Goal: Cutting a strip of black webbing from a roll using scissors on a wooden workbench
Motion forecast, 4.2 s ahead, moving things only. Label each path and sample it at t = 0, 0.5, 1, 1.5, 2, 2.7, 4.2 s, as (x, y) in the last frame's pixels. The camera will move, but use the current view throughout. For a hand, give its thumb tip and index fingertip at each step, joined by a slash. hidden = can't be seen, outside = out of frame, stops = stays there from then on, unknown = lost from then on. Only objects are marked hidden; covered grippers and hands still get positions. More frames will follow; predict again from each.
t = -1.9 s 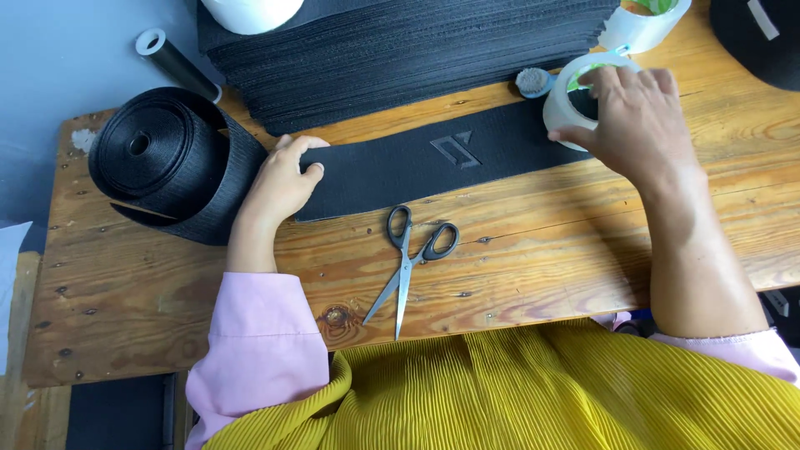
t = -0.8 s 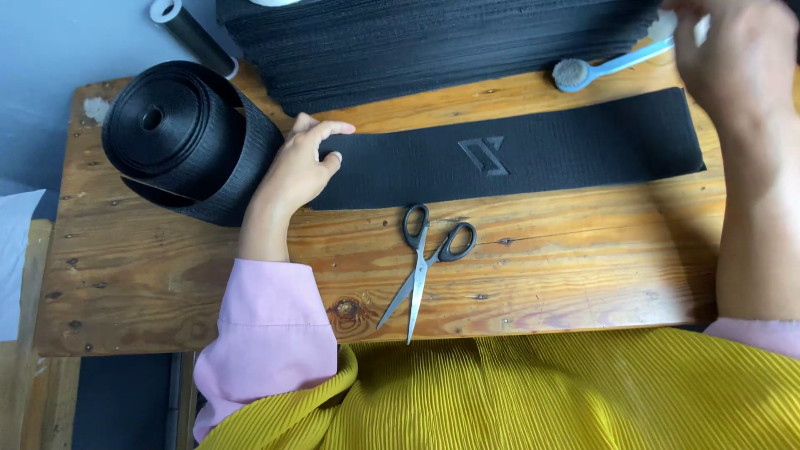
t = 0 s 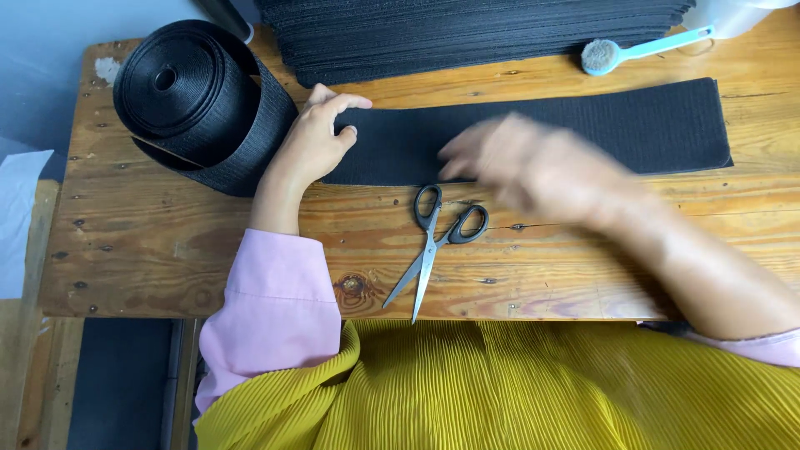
black-handled scissors: (431, 245) (426, 237) (479, 158) (530, 72) (503, 100) (498, 64) (498, 64)
layered black webbing strip with logo: (519, 129) (513, 139) (518, 130) (516, 133) (500, 171) (491, 168) (494, 121)
left hand: (349, 130)/(369, 106) (350, 131)/(369, 107) (351, 126)/(365, 95) (424, 166)/(428, 117) (400, 199)/(419, 133) (398, 205)/(414, 136) (280, 79)/(256, 48)
right hand: (500, 179)/(457, 169) (462, 232)/(435, 211) (510, 161)/(503, 135) (559, 81)/(572, 57) (533, 111)/(541, 86) (560, 159)/(551, 118) (619, 106)/(591, 107)

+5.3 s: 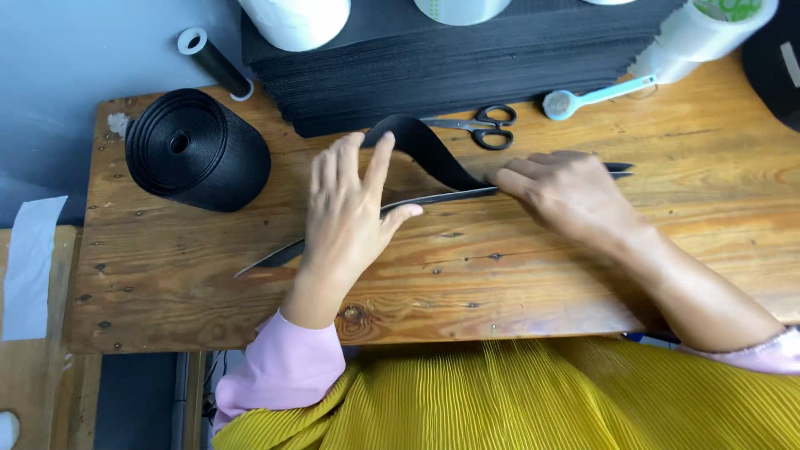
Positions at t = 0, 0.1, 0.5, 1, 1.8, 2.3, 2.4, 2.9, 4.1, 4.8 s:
layered black webbing strip with logo: (431, 195) (434, 194) (423, 190) (395, 171) (401, 173) (460, 148) (475, 139) (479, 145) (456, 151) (450, 147)
left hand: (420, 208)/(385, 139) (415, 212)/(379, 143) (400, 202)/(404, 166) (360, 176)/(366, 167) (369, 170)/(354, 162) (324, 176)/(302, 159) (320, 181)/(303, 158) (310, 164)/(295, 164) (281, 164)/(265, 176) (276, 162)/(259, 176)
right hand: (520, 185)/(498, 176) (513, 186)/(492, 178) (501, 186)/(501, 188) (561, 166)/(565, 156) (556, 160)/(573, 161) (640, 112)/(644, 112) (655, 103)/(655, 93) (657, 128)/(673, 120) (632, 130)/(650, 125) (619, 128)/(611, 118)

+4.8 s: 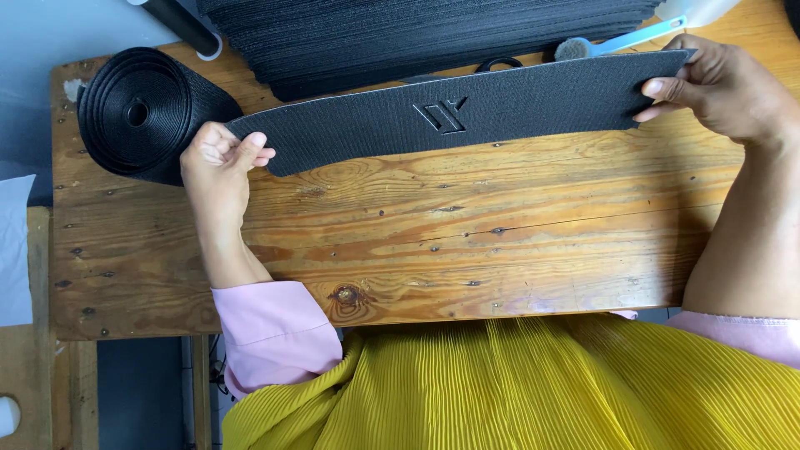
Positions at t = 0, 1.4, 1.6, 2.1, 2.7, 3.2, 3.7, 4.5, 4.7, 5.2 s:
layered black webbing strip with logo: (452, 112) (456, 117) (460, 113) (474, 105) (478, 104) stops
left hand: (260, 131)/(241, 147) (260, 135)/(242, 149) (259, 134)/(243, 149) (269, 126)/(260, 126) (270, 124)/(268, 125) (273, 124)/(272, 132) (271, 122)/(272, 133) (273, 121)/(273, 130) (273, 121)/(273, 134) (280, 123)/(280, 138)
right hand: (645, 88)/(636, 76) (653, 91)/(671, 87) (659, 87)/(669, 84) (678, 75)/(688, 67) (680, 67)/(686, 53) (683, 58)/(688, 38) (681, 58)/(688, 39) (681, 60)/(678, 34) (680, 59)/(680, 39) (673, 60)/(670, 39)

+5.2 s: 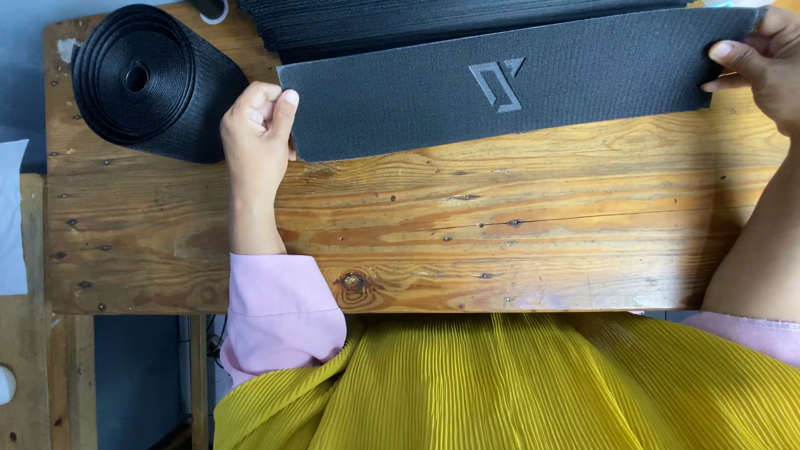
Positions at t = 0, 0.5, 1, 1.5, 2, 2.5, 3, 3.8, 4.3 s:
layered black webbing strip with logo: (506, 81) (505, 89) (509, 83) (510, 90) (485, 102) (483, 106) (485, 116) (421, 183) (409, 187)
left hand: (290, 94)/(289, 110) (290, 96)/(289, 113) (285, 97)/(286, 114) (288, 104)/(287, 122) (273, 109)/(276, 121) (273, 109)/(275, 121) (276, 122)/(279, 133) (227, 214)/(225, 212) (219, 214)/(214, 214)
right hand: (714, 47)/(713, 23) (709, 50)/(705, 33) (725, 47)/(729, 37) (726, 56)/(731, 44) (693, 75)/(714, 83) (689, 84)/(720, 91) (688, 89)/(716, 97) (587, 138)/(625, 144) (576, 143)/(619, 144)

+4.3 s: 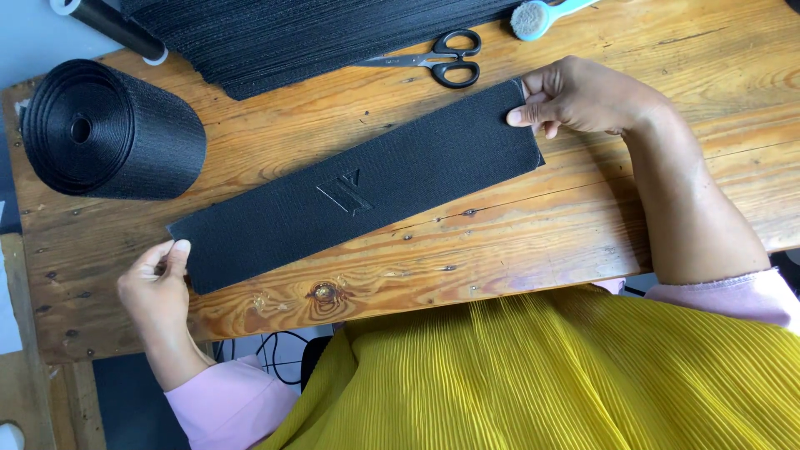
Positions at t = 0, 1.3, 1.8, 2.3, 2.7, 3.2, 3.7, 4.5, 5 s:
layered black webbing strip with logo: (360, 189) (315, 183) (307, 183) (299, 190) stops
left hand: (184, 243)/(179, 244) (467, 114)/(415, 125) (452, 116)/(401, 120) (444, 109)/(390, 111) (442, 107)/(389, 111) (442, 110)/(405, 111) (444, 101)/(395, 114) (442, 98)/(395, 112) (441, 110)/(402, 114)
right hand: (510, 121)/(550, 116) (473, 130)/(497, 130) (499, 79)/(485, 95) (500, 95)/(494, 128) (479, 129)/(495, 153) (473, 134)/(496, 155) (473, 119)/(486, 144) (457, 114)/(479, 128) (461, 73)/(451, 44)

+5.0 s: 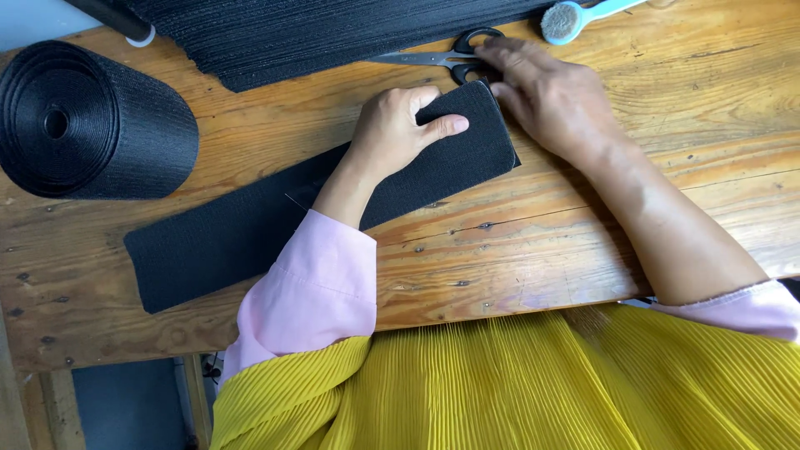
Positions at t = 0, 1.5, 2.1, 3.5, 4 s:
black-handled scissors: (449, 59) (514, 77) (511, 99) (512, 91) (512, 91)
layered black webbing strip with logo: (304, 204) (341, 221) (335, 218) (349, 225) (332, 226)
left hand: (467, 122)/(423, 122) (384, 95)/(371, 112) (390, 94)/(356, 118) (443, 128)/(391, 134) (439, 143)/(422, 147)
right hand: (493, 85)/(484, 52) (535, 102)/(547, 80) (509, 146)/(514, 139) (507, 131)/(516, 118) (456, 179)/(493, 194)

